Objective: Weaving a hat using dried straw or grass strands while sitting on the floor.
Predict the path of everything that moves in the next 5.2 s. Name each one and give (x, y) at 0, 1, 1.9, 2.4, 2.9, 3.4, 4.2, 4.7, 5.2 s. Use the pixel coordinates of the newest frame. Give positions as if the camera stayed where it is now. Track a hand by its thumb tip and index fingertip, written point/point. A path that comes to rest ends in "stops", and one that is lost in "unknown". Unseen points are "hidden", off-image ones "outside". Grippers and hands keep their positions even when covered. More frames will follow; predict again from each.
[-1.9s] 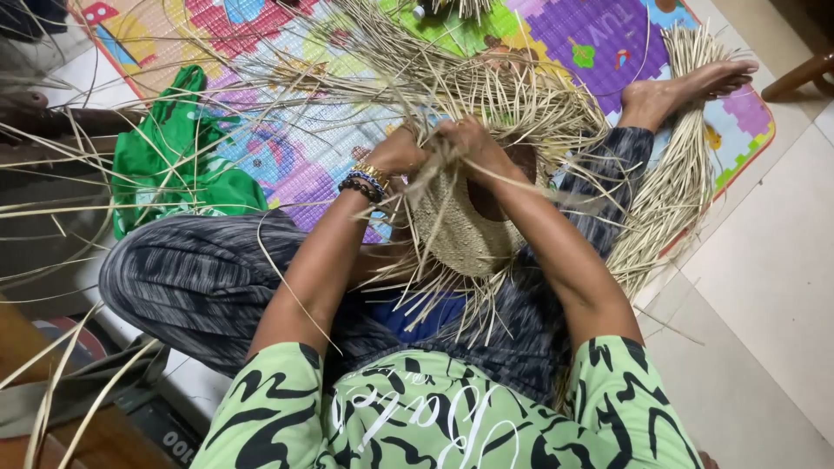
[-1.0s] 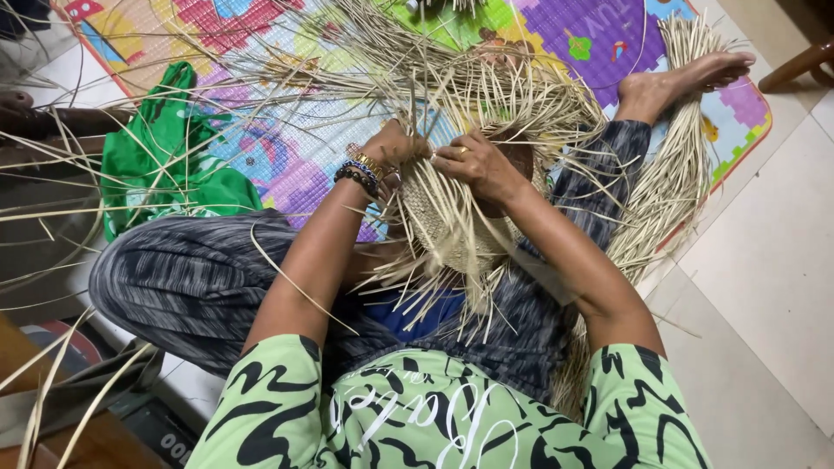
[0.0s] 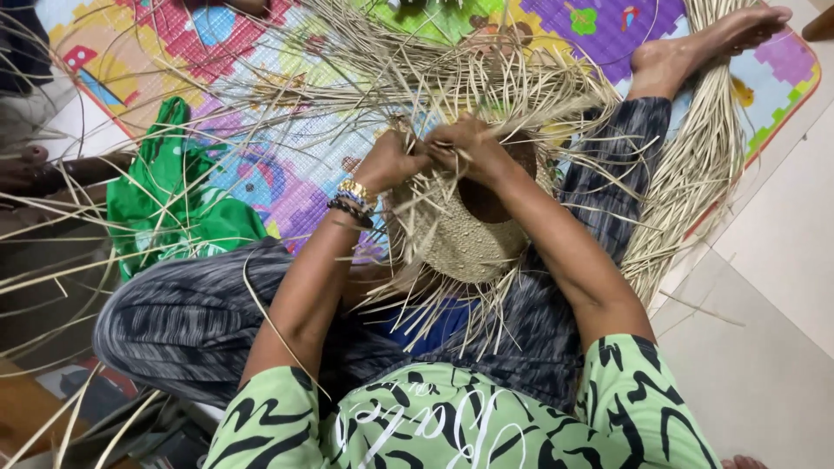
left hand: (429, 164)/(423, 167) (436, 166)/(416, 174) (439, 161)/(416, 161) (419, 157)/(409, 162) (433, 157)/(422, 153) (445, 156)/(421, 145) (445, 147)/(430, 152) (446, 147)/(434, 147) (454, 144)/(441, 146)
right hand: (422, 155)/(426, 148) (622, 126)/(558, 128) (437, 179)/(434, 173) (437, 171)/(438, 158) (432, 149)/(434, 144) (436, 148)/(433, 138) (448, 157)/(444, 154) (451, 174)/(442, 162) (444, 149)/(446, 144)

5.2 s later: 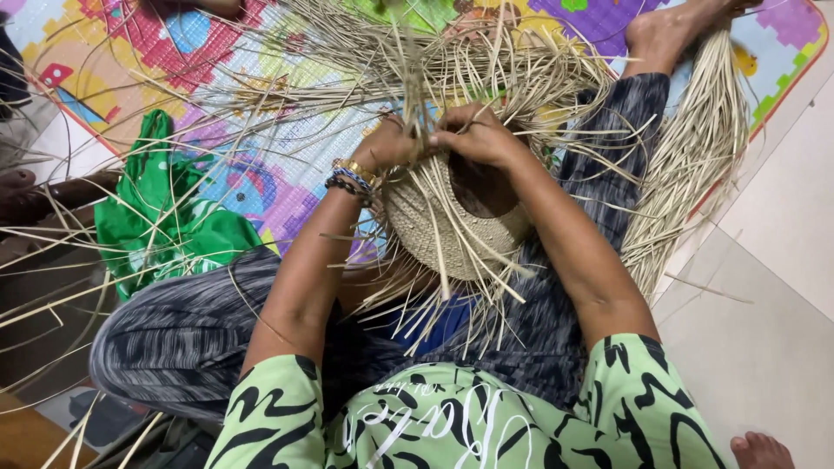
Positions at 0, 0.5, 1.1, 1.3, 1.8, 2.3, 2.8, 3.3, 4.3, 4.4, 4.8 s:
left hand: (442, 139)/(430, 142) (441, 148)/(430, 148) (437, 141)/(425, 149) (447, 143)/(435, 151) (445, 147)/(423, 147) (439, 148)/(424, 150) (447, 145)/(431, 149) (448, 146)/(439, 151) (445, 144)/(408, 162) (444, 147)/(408, 168) (407, 105)/(393, 144)
right hand: (433, 145)/(435, 139) (448, 162)/(442, 157) (447, 165)/(447, 161) (452, 150)/(451, 153) (454, 136)/(454, 132) (455, 142)/(455, 139) (460, 150)/(461, 138) (461, 153)/(462, 141) (528, 116)/(512, 125) (474, 122)/(480, 131) (406, 289)/(420, 294)

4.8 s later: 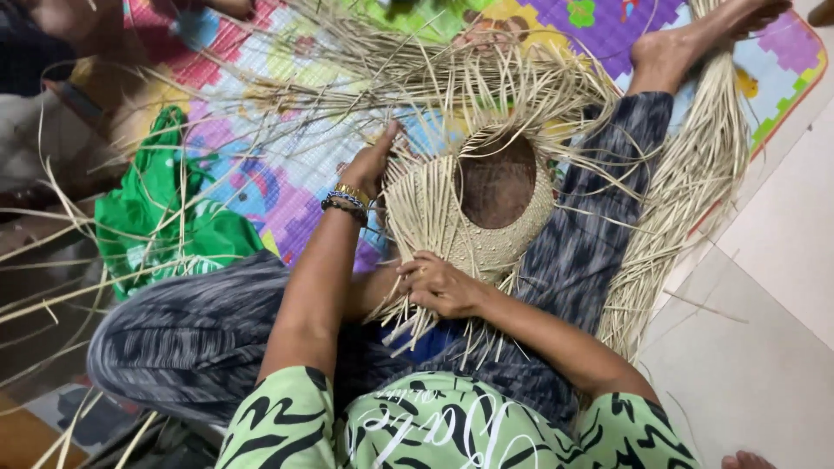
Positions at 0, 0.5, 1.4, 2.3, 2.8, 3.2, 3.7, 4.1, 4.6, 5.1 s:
partly woven straw hat: (472, 206) (475, 208) (470, 201) (477, 186) (491, 168) stops
single long straw strand: hidden hidden hidden hidden (328, 182) (341, 189) (340, 173) (339, 173) (341, 163) (388, 143)
left hand: (419, 114)/(399, 151) (394, 141)/(393, 172) (431, 162)/(410, 165) (384, 130)/(389, 150) (332, 210)/(332, 218) (341, 199)/(344, 210) (332, 187)/(344, 182) (328, 187)/(318, 130) (343, 176)/(342, 173) (330, 160)/(330, 166)
right hand: (407, 296)/(420, 301) (421, 276)/(425, 290) (421, 142)/(424, 137) (409, 250)/(386, 236) (342, 163)/(337, 160) (350, 195)/(344, 191) (349, 182)/(341, 169) (345, 177)/(339, 167) (343, 174)/(342, 172) (430, 133)/(436, 136)

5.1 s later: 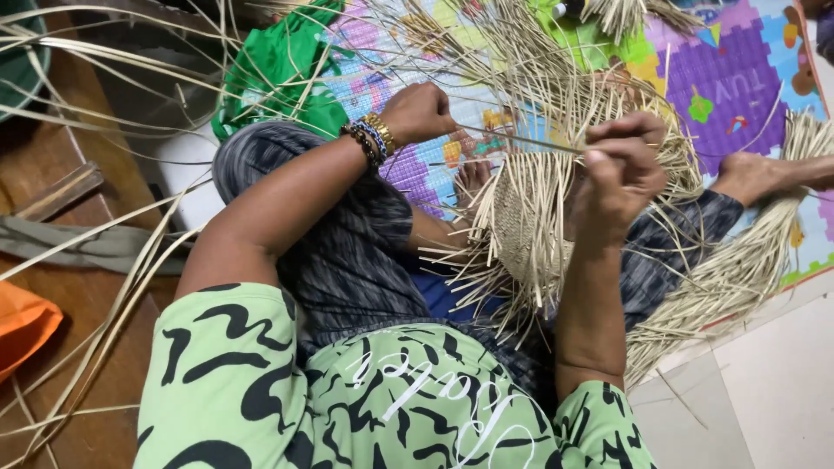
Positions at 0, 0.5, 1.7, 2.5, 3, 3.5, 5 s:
single long straw strand: (521, 139) (673, 123) (770, 438) (641, 401) (619, 423) (656, 370) (684, 266)
left hand: (445, 125)/(440, 130) (475, 134)/(472, 142) (448, 108)/(440, 109) (417, 104)/(408, 97) (529, 43)/(523, 49) (631, 348)/(611, 355) (633, 295)/(618, 308)
right hand: (588, 149)/(590, 155) outside (763, 439)/(762, 431) (600, 373)/(598, 373) (623, 436)/(617, 428) (688, 398)/(683, 395) (752, 237)/(750, 233)

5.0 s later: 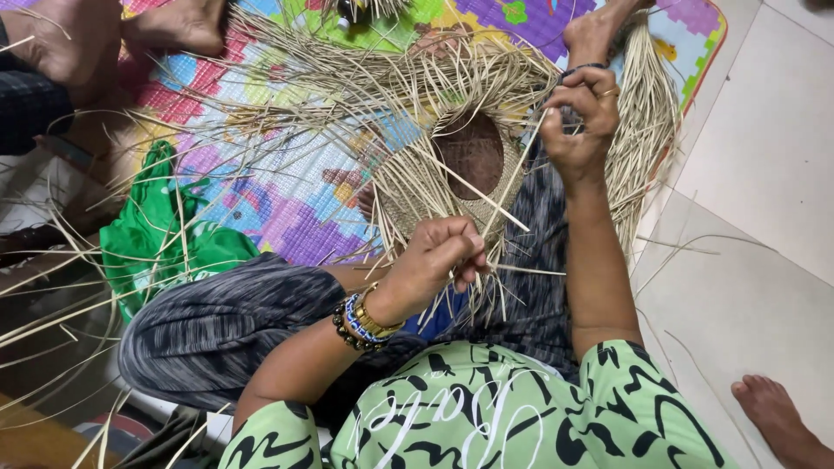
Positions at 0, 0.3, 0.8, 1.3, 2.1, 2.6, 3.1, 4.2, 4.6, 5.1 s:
single long straw strand: (513, 180) (499, 190) (365, 232) (421, 149) (425, 154) (332, 185) (296, 123) (460, 82) (382, 129) (391, 150)
left hand: (481, 242)/(476, 264) (441, 274)/(423, 298) (88, 371)/(89, 340) (435, 193)/(432, 151) (365, 231)/(362, 232) (62, 318)/(80, 298) outside (186, 162)/(166, 154) (368, 134)/(373, 145) (364, 174)/(367, 181)
right hand: (556, 107)/(551, 107) (567, 113)/(565, 115) (577, 119)/(574, 129) (440, 172)/(431, 154) (494, 90)/(486, 96) (550, 106)/(545, 108) (544, 89)/(537, 101) (442, 73)/(432, 80) (402, 115)/(390, 99) (431, 136)/(413, 125)

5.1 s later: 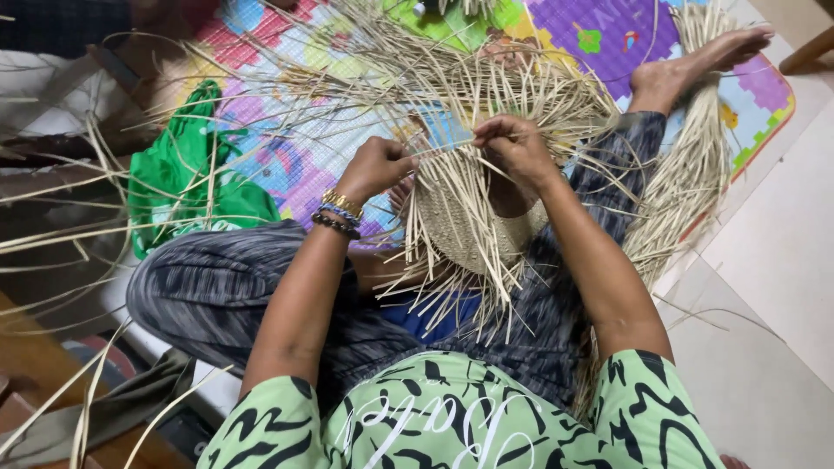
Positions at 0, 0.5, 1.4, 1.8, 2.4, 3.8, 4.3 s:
single long straw strand: (446, 146) (438, 151) (453, 145) (490, 134) (497, 130) hidden hidden
left hand: (413, 165)/(414, 171) (406, 171)/(398, 183) (407, 166)/(402, 172) (406, 166)/(404, 172) (410, 165)/(399, 185) (414, 168)/(412, 177) (410, 180)/(413, 180)
right hand: (489, 141)/(474, 126) (468, 154)/(468, 136) (496, 120)/(492, 119) (583, 84)/(580, 84) (601, 80)/(599, 83) (428, 170)/(419, 166) (420, 163)/(419, 157)

